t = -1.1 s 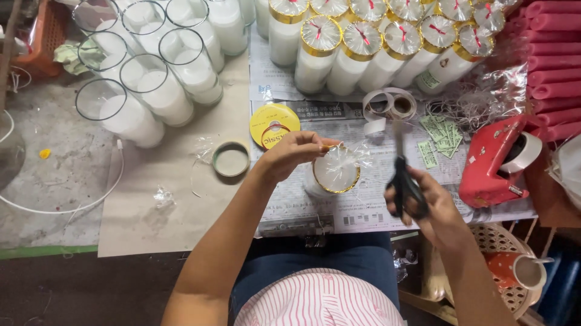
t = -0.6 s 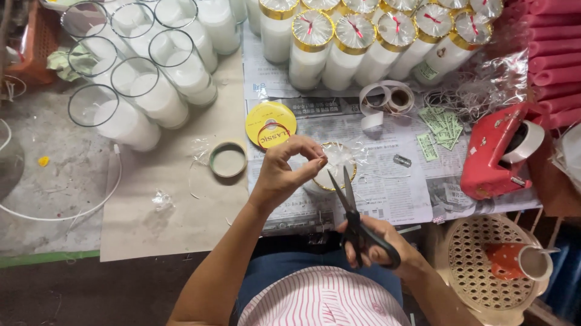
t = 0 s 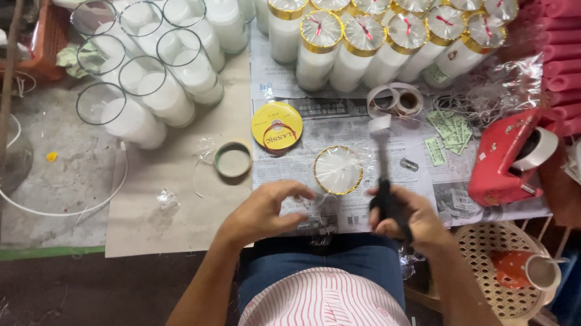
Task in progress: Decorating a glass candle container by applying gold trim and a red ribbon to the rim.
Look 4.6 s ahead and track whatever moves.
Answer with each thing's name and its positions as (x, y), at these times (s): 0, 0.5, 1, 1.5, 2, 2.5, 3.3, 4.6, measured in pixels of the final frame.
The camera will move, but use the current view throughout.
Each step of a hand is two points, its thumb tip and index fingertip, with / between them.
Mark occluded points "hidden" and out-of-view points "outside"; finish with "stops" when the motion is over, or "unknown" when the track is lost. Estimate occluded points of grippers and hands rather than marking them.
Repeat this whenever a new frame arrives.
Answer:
black-handled scissors: (385, 190) (363, 137) (373, 151) stops
yellow ribbon spool: (277, 125) (277, 123) (276, 127) (276, 127) (282, 130) (250, 109) (242, 110) (242, 110)
red ribbon: (277, 132) (292, 133) (286, 182) (296, 185) (310, 197) (324, 238) (303, 192) (340, 154)
left hand: (302, 213)/(303, 199) (281, 137)/(283, 132) (292, 178)/(294, 175) (299, 202)/(310, 196) (286, 130)/(279, 133) (262, 117)/(248, 116) (349, 209)/(351, 219) (337, 172)/(342, 175)
right hand: (374, 227)/(369, 193) (381, 166)/(377, 151) (321, 224)/(312, 208) (306, 211)/(295, 208) (332, 230)/(324, 232) outside (377, 217)/(373, 205) (346, 149)/(345, 147)

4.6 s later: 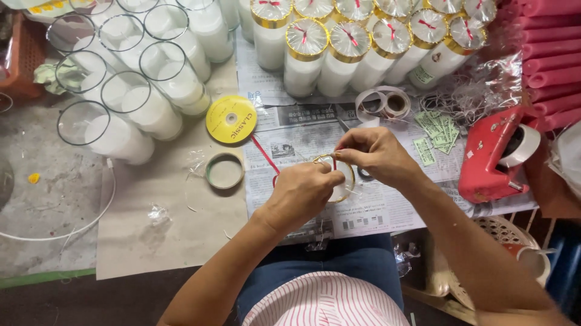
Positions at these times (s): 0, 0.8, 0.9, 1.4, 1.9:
left hand: (330, 179)/(335, 182) (331, 147)/(325, 138) (327, 160)/(317, 158) (326, 174)/(324, 167) (332, 171)/(331, 168)
right hand: (338, 155)/(336, 153) (331, 161)/(329, 166) (332, 161)/(330, 165) (339, 170)/(333, 163) (336, 168)/(334, 164)

